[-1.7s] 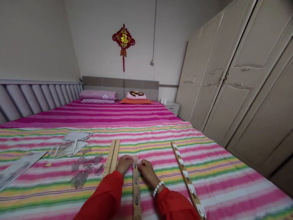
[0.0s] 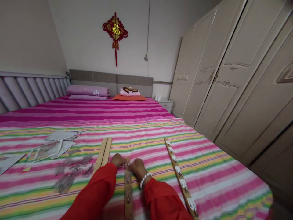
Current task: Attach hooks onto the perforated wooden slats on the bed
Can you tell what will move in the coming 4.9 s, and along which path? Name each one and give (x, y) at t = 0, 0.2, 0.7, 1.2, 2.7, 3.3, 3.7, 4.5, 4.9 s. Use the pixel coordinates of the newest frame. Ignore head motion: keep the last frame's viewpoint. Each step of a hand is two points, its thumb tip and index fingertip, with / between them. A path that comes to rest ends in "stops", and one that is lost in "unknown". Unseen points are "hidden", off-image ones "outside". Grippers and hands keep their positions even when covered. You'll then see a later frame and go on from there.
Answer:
wooden slat with clear hooks: (128, 188) (128, 188) (128, 188) (128, 188) hidden hidden (169, 174) (174, 175) (174, 177)
clear adhesive hook: (127, 165) (127, 166) (128, 165) (127, 166) hidden hidden (165, 147) stops

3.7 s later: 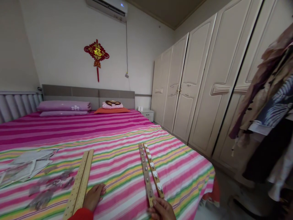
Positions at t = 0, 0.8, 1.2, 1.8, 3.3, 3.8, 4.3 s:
perforated wooden slat: (83, 186) (83, 186) (83, 186) (80, 193) hidden (105, 189) (105, 189)
clear adhesive hook: hidden hidden hidden hidden hidden (57, 191) (72, 195)
left hand: (101, 183)/(106, 186) (102, 183)/(105, 186) (101, 193)/(101, 196) outside (56, 200)/(63, 191) (55, 192)/(62, 190) (60, 208)/(66, 204)
right hand: (153, 200)/(151, 199) (158, 197)/(157, 196) (159, 207)/(158, 205) outside unknown

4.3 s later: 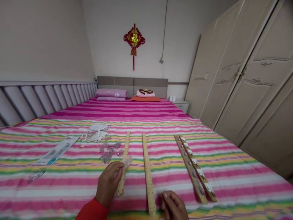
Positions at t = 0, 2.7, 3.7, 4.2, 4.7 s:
clear adhesive hook: (126, 163) (150, 196) (151, 198) (151, 198) (152, 201)
left hand: (120, 169)/(123, 168) (151, 197)/(150, 207) (152, 197)/(148, 208) unknown
right hand: (164, 192)/(163, 203) (151, 186)/(156, 188) (155, 190)/(156, 202) (154, 204)/(153, 209) (154, 205)/(154, 210)

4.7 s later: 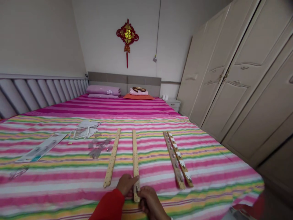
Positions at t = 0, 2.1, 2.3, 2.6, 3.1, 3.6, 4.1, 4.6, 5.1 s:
clear adhesive hook: hidden (105, 147) (107, 147) (126, 151) (138, 164) (136, 170) (136, 171) stops
left hand: (140, 173)/(133, 182) (105, 149)/(105, 152) (105, 148)/(105, 150) (123, 153)/(122, 155) (134, 166)/(134, 167) (135, 168)/(132, 171) (135, 170)/(133, 172) (135, 171)/(132, 172) (135, 173)/(131, 171)

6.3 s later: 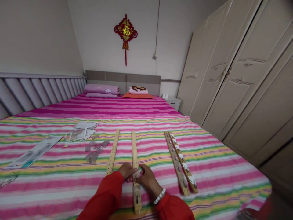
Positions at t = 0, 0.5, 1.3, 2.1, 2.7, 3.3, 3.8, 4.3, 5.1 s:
clear adhesive hook: hidden hidden hidden (92, 157) (93, 159) (127, 167) (142, 162) (138, 161) (136, 162)
left hand: (141, 169)/(134, 177) (139, 170)/(134, 177) (101, 158)/(100, 160) (96, 162)/(93, 162) (94, 161)/(94, 158) (123, 173)/(123, 168) (129, 170)/(129, 166) (134, 163)/(132, 165) (135, 164)/(131, 166)
right hand: (135, 181)/(137, 166) (134, 181)/(136, 167) (143, 176)/(139, 168) (142, 174)/(140, 168) (142, 174)/(140, 168) (137, 168)/(136, 173) (146, 159)/(147, 163) (140, 157)/(142, 162) (138, 158)/(140, 160)

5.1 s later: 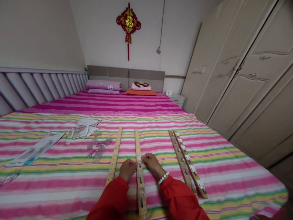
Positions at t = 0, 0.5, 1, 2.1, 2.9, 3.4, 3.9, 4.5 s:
clear adhesive hook: (140, 162) (139, 163) (139, 163) (139, 164) (140, 171) stops
clear adhesive hook: hidden hidden hidden hidden hidden (90, 160) (96, 160) (109, 159)
left hand: (138, 164)/(135, 166) (137, 165)/(134, 166) (136, 165)/(135, 167) (142, 156)/(136, 164) (141, 169)/(136, 175) (94, 159)/(93, 160) (100, 161)/(98, 161) (108, 162)/(107, 160)
right hand: (141, 158)/(143, 160) (141, 164)/(143, 158) (137, 167)/(143, 158) (141, 167)/(142, 159) (143, 177)/(139, 172) (143, 172)/(142, 166) (144, 172)/(142, 166) (146, 168)/(145, 166)

